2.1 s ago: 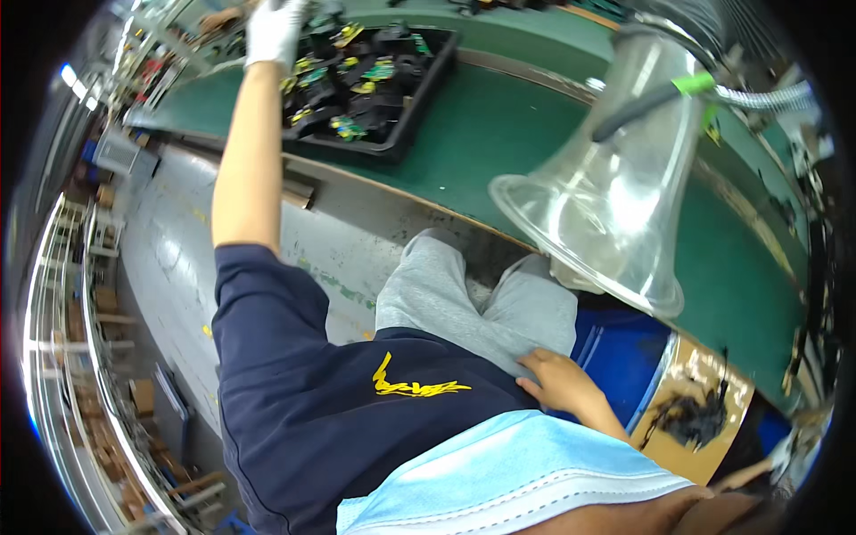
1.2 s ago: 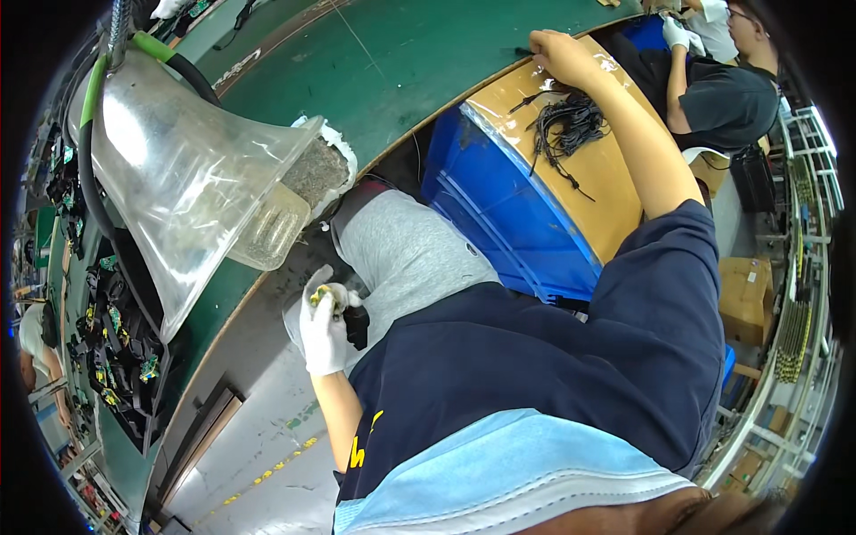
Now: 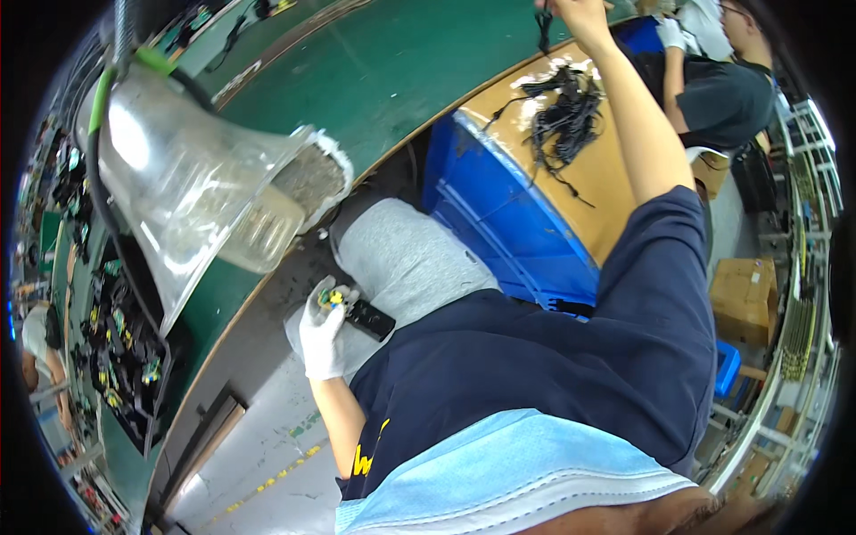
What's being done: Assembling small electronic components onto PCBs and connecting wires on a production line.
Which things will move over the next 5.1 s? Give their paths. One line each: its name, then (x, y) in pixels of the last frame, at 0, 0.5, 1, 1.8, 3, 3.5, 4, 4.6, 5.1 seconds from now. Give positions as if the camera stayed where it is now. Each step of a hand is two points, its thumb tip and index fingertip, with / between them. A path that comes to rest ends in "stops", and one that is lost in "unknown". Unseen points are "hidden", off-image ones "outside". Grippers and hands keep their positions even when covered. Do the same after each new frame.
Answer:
circuit board with black adapter housing: (333, 300) (341, 295) (355, 293) (370, 292) (365, 283) (369, 288) (375, 301) (346, 321) (336, 296)
bundled black cable: (544, 27) (547, 137) (402, 259) (407, 263) (398, 260) (402, 261) (398, 276) (382, 300) (373, 300)
left hand: (340, 306)/(329, 281) (352, 305)/(337, 278) (373, 310)/(337, 280) (391, 312)/(350, 289) (377, 303)/(348, 282) (385, 305)/(354, 287) (370, 301)/(362, 274) (345, 322)/(337, 299) (339, 299)/(328, 274)
right hand: outside (505, 53)/(510, 74) (401, 269)/(405, 262) (406, 267)/(405, 261) (407, 263)/(399, 256) (404, 271)/(407, 261) (393, 284)/(390, 278) (352, 188)/(359, 176) (382, 201)/(382, 205)

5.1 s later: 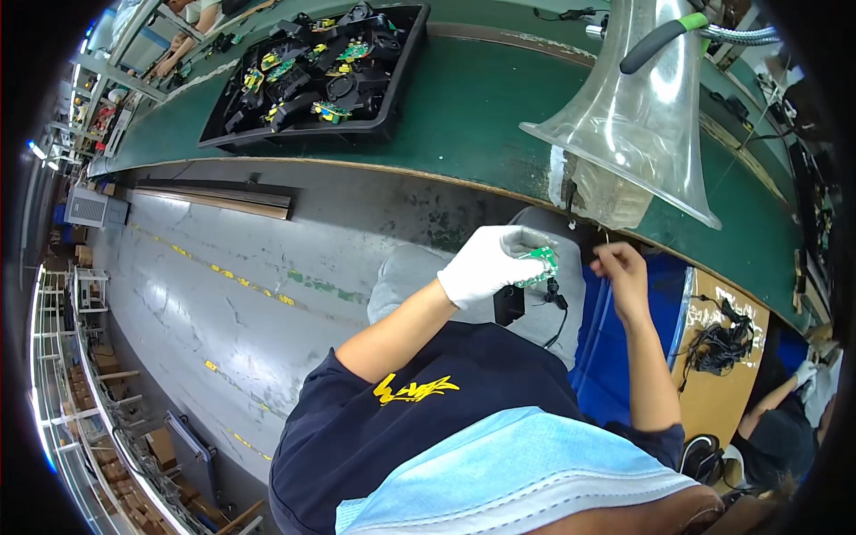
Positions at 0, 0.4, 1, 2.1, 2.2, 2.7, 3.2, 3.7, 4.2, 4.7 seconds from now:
circuit board with black adapter housing: (538, 263) (565, 241) (582, 234) (584, 237) (583, 236) (584, 236) (573, 237) (462, 197) hidden hidden
bundled black cable: (555, 297) (570, 277) (585, 267) (587, 276) (587, 276) (585, 277) (583, 273) (499, 217) hidden hidden
thin solder wire: (606, 239) (636, 265) (619, 242) (619, 233) (620, 232) (615, 232) hidden hidden hidden hidden
left hand: (545, 269)/(547, 246) (569, 250)/(572, 227) (589, 243)/(589, 223) (594, 246)/(594, 220) (592, 247)/(592, 222) (593, 246)/(592, 220) (584, 248)/(585, 225) (461, 211)/(468, 161) outside (532, 24)/(541, 17)
right hand: (603, 251)/(598, 252) (654, 279)/(636, 273) (624, 251)/(628, 251) (622, 245)/(626, 246) (624, 245)/(628, 244) (617, 244)/(621, 245) (664, 248)/(663, 250) (559, 290)/(555, 301) (554, 307)/(539, 305) (572, 281)/(572, 294)

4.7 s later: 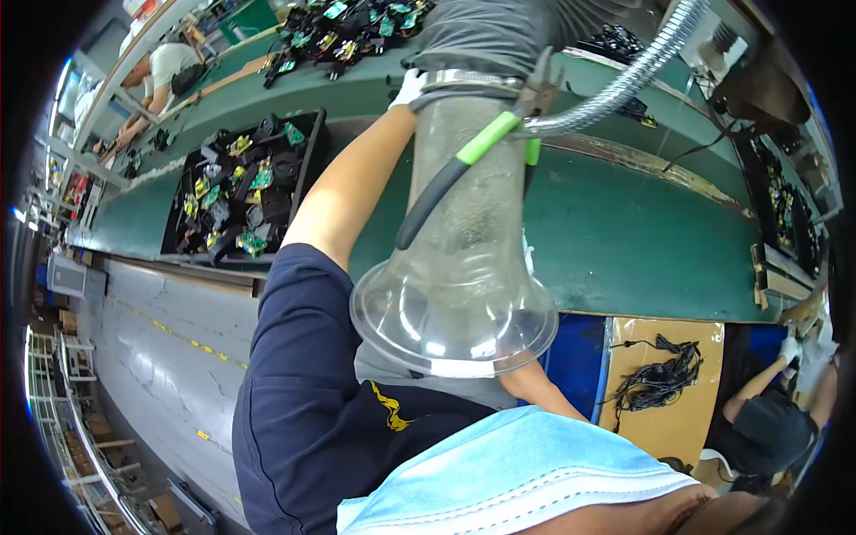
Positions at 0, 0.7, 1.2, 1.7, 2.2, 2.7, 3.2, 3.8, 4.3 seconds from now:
thin solder wire: hidden hidden hidden hidden (614, 399) (621, 386) (706, 392) (606, 410) (526, 426)
circuit board with black adapter housing: hidden hidden (238, 140) (210, 169) (376, 325) (410, 342) (433, 353) (440, 355) (449, 374)
bundled black cable: hidden hidden hidden hidden hidden (671, 317) (736, 342) (662, 378) (490, 386)
left hand: (436, 96)/(446, 84) (271, 173)/(277, 152) (248, 137)/(239, 132) (199, 161)/(206, 147) (354, 313)/(385, 316) (399, 324)/(420, 321) (433, 366)/(442, 329) (440, 370)/(449, 336) (446, 395)/(443, 361)
right hand: (490, 352)/(496, 360) (491, 339)/(501, 343) (491, 336)/(500, 339) (485, 344)/(489, 349) (680, 337)/(663, 356) (667, 324)/(674, 313) (787, 350)/(792, 347) (651, 383)/(666, 367) (485, 392)/(493, 389)

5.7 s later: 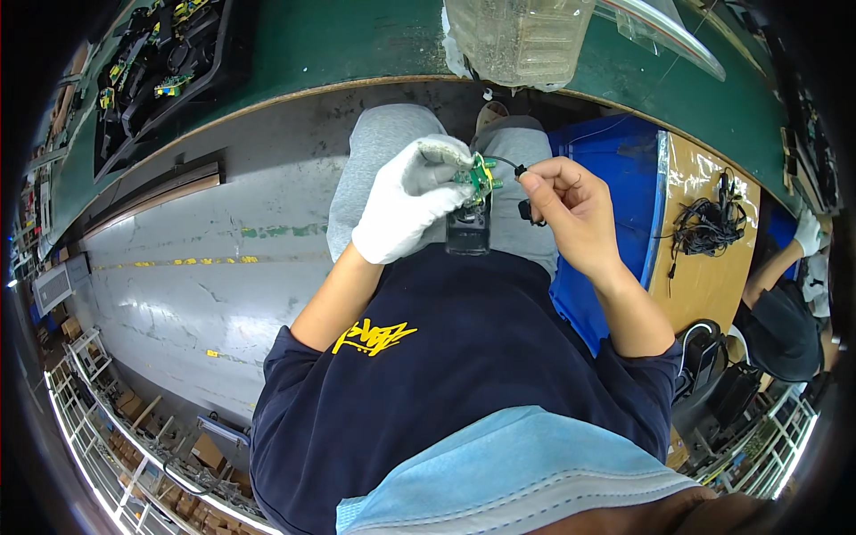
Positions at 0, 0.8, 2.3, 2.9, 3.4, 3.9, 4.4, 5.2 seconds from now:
thin solder wire: hidden (570, 138) (548, 106) (537, 110) hidden hidden hidden hidden
circuit board with black adapter housing: (477, 181) (505, 134) (513, 115) (511, 117) (476, 142) hidden hidden hidden
bundled black cable: (528, 194) hidden hidden hidden hidden (218, 70) hidden hidden
left hand: (466, 194)/(459, 152) (508, 135)/(511, 110) (523, 124)/(516, 97) (521, 125)/(513, 96) (484, 152)/(488, 121) unknown
right hand: (527, 178)/(522, 182) (586, 159)/(576, 135) (570, 132)/(570, 120) (554, 130)/(555, 117) (635, 172)/(625, 174) (553, 167)/(542, 198) (551, 172)/(550, 193) (542, 182)/(545, 181)

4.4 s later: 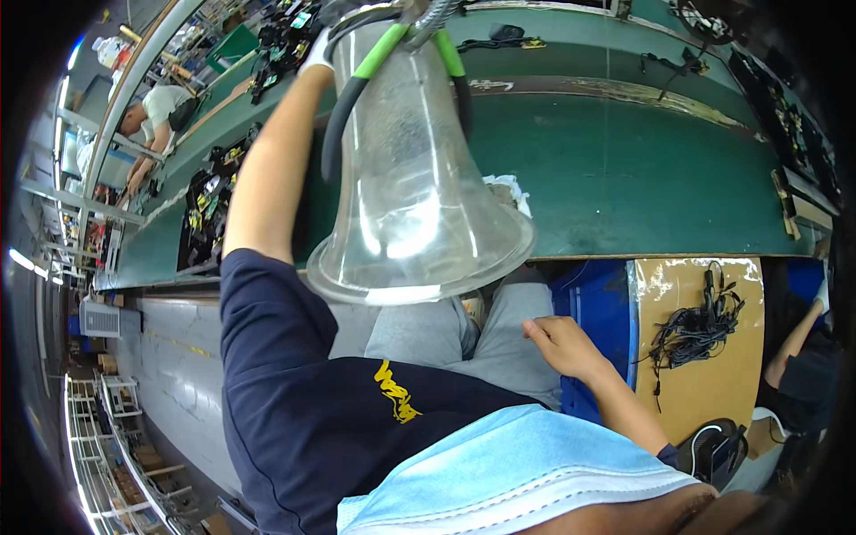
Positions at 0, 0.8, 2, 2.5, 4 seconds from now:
circuit board with black adapter housing: hidden (274, 144) (205, 138) (265, 248) (453, 317)
left hand: (342, 58)/(338, 47) (268, 169)/(276, 141) (202, 141)/(201, 137) (259, 261)/(251, 223) (453, 318)/(460, 310)
right hand: (528, 324)/(536, 339) (526, 331)/(532, 329) (522, 333)/(528, 328) (563, 295)/(556, 310) (751, 247)/(748, 244)

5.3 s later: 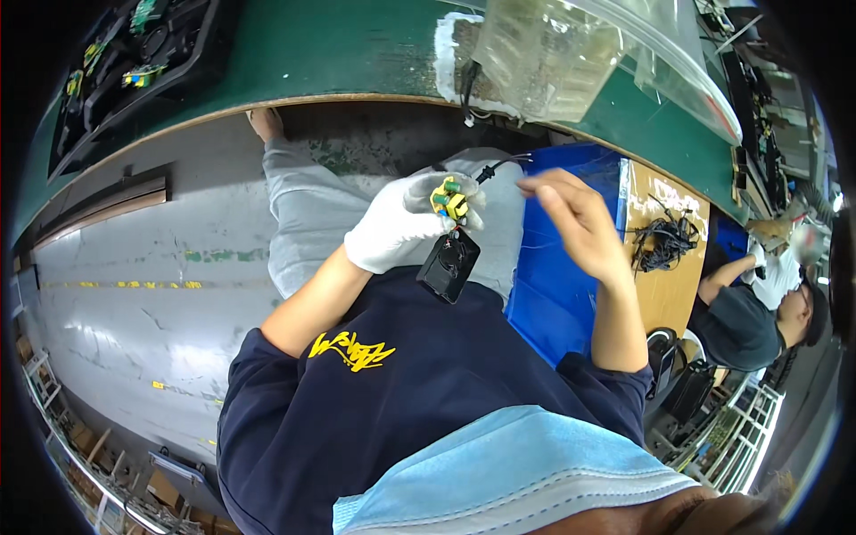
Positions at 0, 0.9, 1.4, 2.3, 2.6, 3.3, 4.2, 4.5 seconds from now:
thin solder wire: (542, 245) (563, 230) (576, 220) (572, 210) (573, 210) (585, 221) (584, 214) (583, 208)
circuit board with black adapter housing: (451, 202) (465, 182) (460, 185) (460, 187) (460, 187) (463, 189) (465, 196) (465, 197)
bundled black cable: (487, 173) (529, 191) (514, 217) (511, 219) (511, 218) (515, 211) (511, 222) (514, 228)
left hand: (449, 225)/(469, 188) (467, 209)/(452, 168) (459, 209)/(447, 169) unknown
right hand: (540, 192)/(527, 187) (519, 203)/(536, 197) (518, 209)/(511, 218) (518, 207)/(501, 234) (515, 210)/(503, 226) (513, 215)/(514, 216) (519, 226)/(521, 223) (519, 223)/(518, 230)

